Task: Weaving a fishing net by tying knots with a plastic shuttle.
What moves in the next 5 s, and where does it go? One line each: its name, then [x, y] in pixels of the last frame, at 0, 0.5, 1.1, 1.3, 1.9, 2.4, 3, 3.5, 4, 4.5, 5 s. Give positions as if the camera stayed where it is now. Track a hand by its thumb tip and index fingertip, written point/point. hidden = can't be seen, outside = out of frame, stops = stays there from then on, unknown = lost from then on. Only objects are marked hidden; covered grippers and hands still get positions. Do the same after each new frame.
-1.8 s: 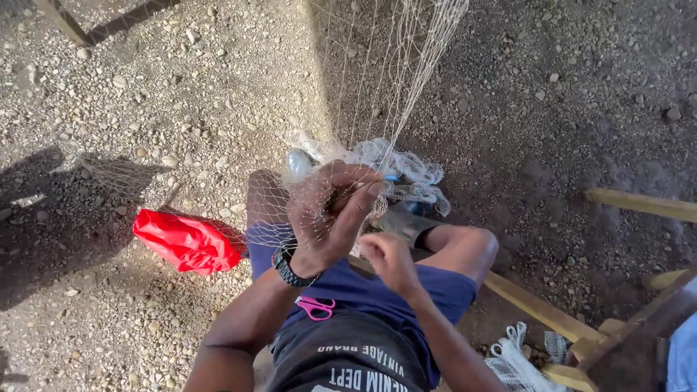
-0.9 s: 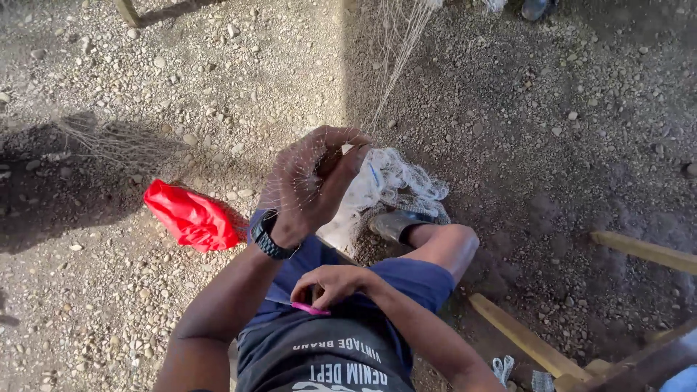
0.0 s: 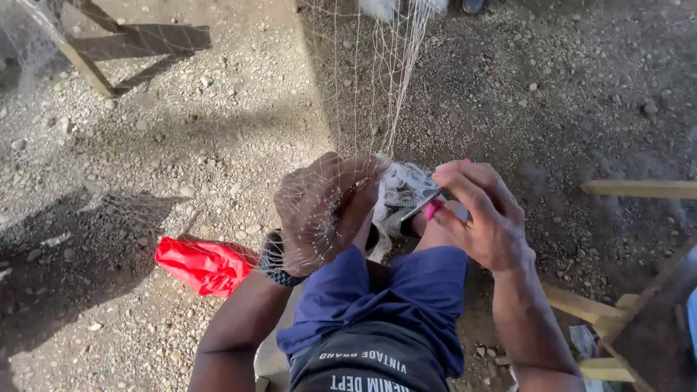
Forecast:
pink-handled scissors: [428, 203] [446, 181] [470, 156] [466, 155] [362, 286] [348, 292] stops
blue plastic netting shuttle: hidden hidden hidden hidden hidden hidden hidden [416, 207] [540, 214] [505, 178] [352, 116]
white mesh fishing net: [370, 142] [398, 146] [431, 133] [435, 127] [372, 108] [357, 93] [350, 106] [327, 91] [333, 78] [345, 85] [337, 112]
left hand: [370, 177]/[365, 159] [406, 196]/[419, 165] [450, 177]/[456, 153] [444, 173]/[443, 152] [383, 112]/[375, 109] [340, 101]/[356, 86] [329, 121]/[355, 102] [301, 117]/[322, 92] [311, 98]/[326, 80] [345, 110]/[340, 96] [325, 138]/[337, 134]
right hand: [422, 200]/[434, 171] [452, 171]/[466, 148] [467, 150]/[474, 130] [465, 147]/[471, 129] [381, 287]/[359, 277] [359, 288]/[352, 282] [333, 226]/[327, 195] [408, 215]/[395, 209] [577, 218]/[579, 204] [532, 175]/[477, 166] [365, 113]/[361, 112]

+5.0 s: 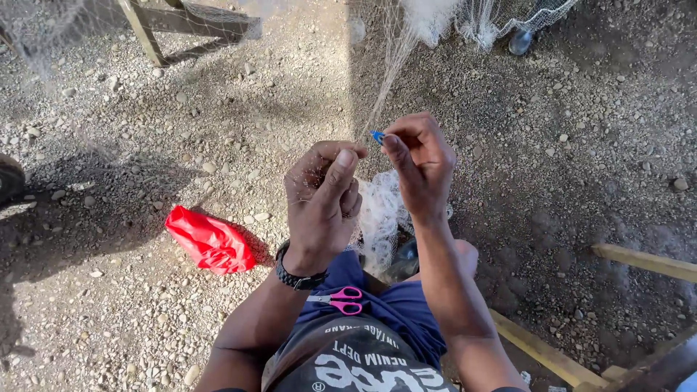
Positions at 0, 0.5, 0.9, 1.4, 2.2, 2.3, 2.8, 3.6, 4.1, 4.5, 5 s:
blue plastic netting shuttle: [378, 137] [410, 157] [625, 254] [599, 251] [508, 266] [507, 265] [508, 252] stops
white mesh fishing net: [365, 133] [390, 142] [389, 143] [390, 152] [398, 153] [399, 153] [386, 150] [374, 148] stops
left hand: [350, 153]/[360, 151] [375, 157]/[387, 157] [371, 162]/[382, 156] [365, 167]/[377, 164] [375, 170]/[390, 168] [374, 169]/[390, 167] [360, 156]/[376, 153] [348, 161]/[368, 163] [341, 163]/[359, 172] [342, 158]/[359, 170] [345, 156]/[357, 167]
right hand: [390, 137]/[387, 136] [419, 164]/[421, 139] outside/[668, 259] [592, 248]/[579, 232] [482, 251]/[472, 249] [481, 251]/[472, 250] [481, 238]/[474, 236] [485, 237]/[485, 229] [483, 236]/[482, 228] stops

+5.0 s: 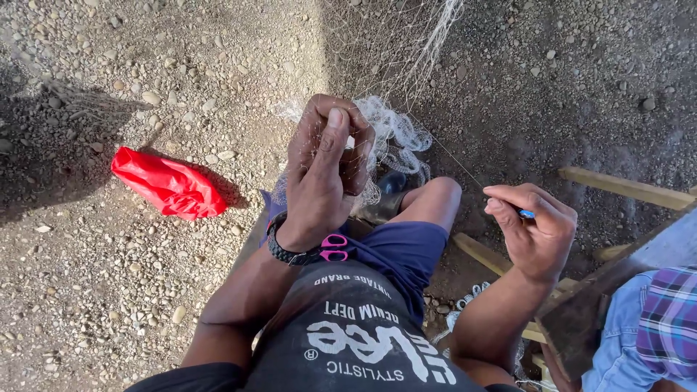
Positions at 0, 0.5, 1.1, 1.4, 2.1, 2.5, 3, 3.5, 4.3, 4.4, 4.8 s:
blue plastic netting shuttle: [526, 213] [519, 212] [516, 212] [515, 209] [514, 215] [506, 215] [504, 215] [493, 219] [484, 218] [482, 218] [476, 217]
left hand: [342, 114]/[358, 128] [342, 120]/[367, 122] [341, 116]/[368, 120] [340, 116]/[367, 119] [341, 116]/[367, 118] [353, 130]/[374, 130] [350, 134]/[371, 131] [350, 129]/[372, 126] [338, 127]/[360, 123] [338, 126]/[359, 122] [333, 124]/[355, 116]
right hand: [491, 200]/[491, 190] [488, 196]/[481, 193] [483, 196]/[477, 192] [481, 194]/[476, 190] [482, 198]/[475, 193] [475, 200]/[468, 192] [474, 200]/[465, 193] [463, 206]/[454, 197] [453, 207]/[445, 199] [453, 208]/[444, 199] [450, 209]/[439, 199]

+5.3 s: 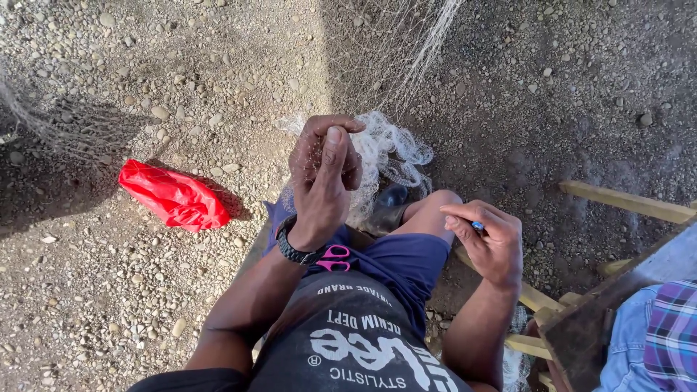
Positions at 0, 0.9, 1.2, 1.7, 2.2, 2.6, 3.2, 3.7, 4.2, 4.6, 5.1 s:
blue plastic netting shuttle: [477, 225] [484, 224] [500, 230] [503, 230] [502, 229] [499, 230] [498, 231] [470, 240] [450, 241] [459, 238] [499, 45]
white mesh fishing net: [370, 109] [397, 98] [414, 92] [420, 91] [415, 91] [414, 92] [417, 93] [418, 99] [417, 99] [413, 98] [424, 78]
left hand: [333, 133]/[358, 125] [371, 113]/[394, 104] [383, 103]/[408, 95] [382, 99]/[404, 92] [379, 99]/[402, 92] [376, 100]/[399, 94] [377, 99]/[402, 94] [386, 105]/[408, 109] [423, 144]/[417, 112] [409, 130]/[413, 107] [417, 130]/[433, 114]
right hand: [449, 217]/[438, 208] [456, 214]/[447, 203] [471, 219]/[462, 209] [472, 217]/[463, 210] [471, 218]/[463, 211] [470, 217]/[461, 212] [469, 220]/[462, 214] [440, 230]/[432, 221] [426, 233]/[414, 219] [434, 231]/[423, 215] [533, 27]/[470, 0]

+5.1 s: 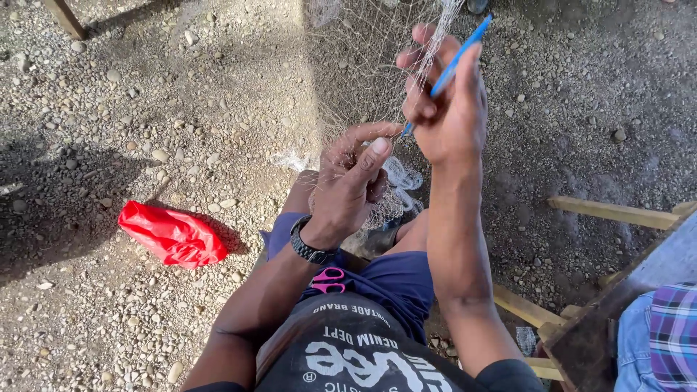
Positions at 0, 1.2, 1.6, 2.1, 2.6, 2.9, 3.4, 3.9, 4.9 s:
blue plastic netting shuttle: [446, 74] [679, 194] [685, 186] [688, 187] [669, 175] [647, 166] [633, 168] stops
white mesh fishing net: [387, 103] [585, 128] [581, 129] [584, 125] [564, 119] [544, 116] [538, 118] [539, 117] [533, 116]
left hand: [383, 145]/[397, 132] [486, 123]/[532, 103] [463, 126]/[491, 96] [460, 125]/[488, 93] [441, 123]/[471, 94] [440, 123]/[464, 88] [446, 129]/[468, 95] [444, 128]/[468, 95] [442, 126]/[474, 100]
right hand: [470, 58]/[419, 41] [687, 183]/[661, 181] [684, 173]/[656, 176] [683, 174]/[654, 175] [663, 162]/[634, 164] [643, 153]/[618, 156] [622, 157]/[604, 156] [620, 157]/[602, 157] [623, 151]/[602, 152]

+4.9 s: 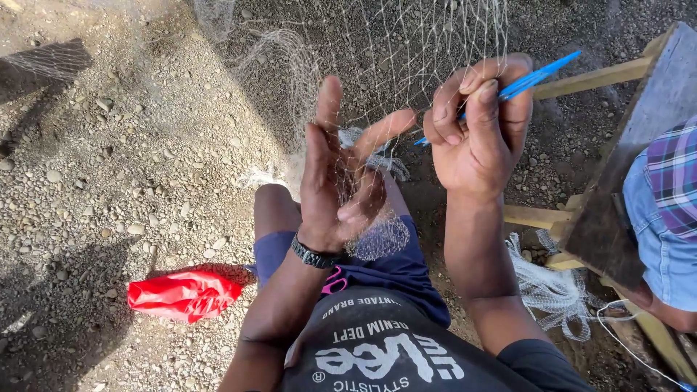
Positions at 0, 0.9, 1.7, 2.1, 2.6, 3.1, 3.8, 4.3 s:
blue plastic netting shuttle: [501, 96] [514, 76] [496, 77] [481, 78] [464, 61] [446, 164] [309, 366] [284, 191]
white mesh fishing net: [387, 82] [384, 50] [372, 69] [351, 75] [252, 99] [245, 133] [265, 153] [249, 169]
left hand: [309, 130]/[331, 84] [324, 99]/[342, 66] [354, 116]/[373, 115] [329, 108]/[351, 122] [251, 131]/[279, 141] [228, 163]/[252, 163] [292, 199]/[284, 189] [240, 188]/[273, 214]
right hand: [484, 87]/[471, 92] [490, 68]/[481, 69] [471, 72]/[463, 70] [458, 74]/[449, 75] [424, 63]/[410, 50] [413, 166]/[402, 163] [333, 381]/[264, 321] [289, 183]/[293, 177]

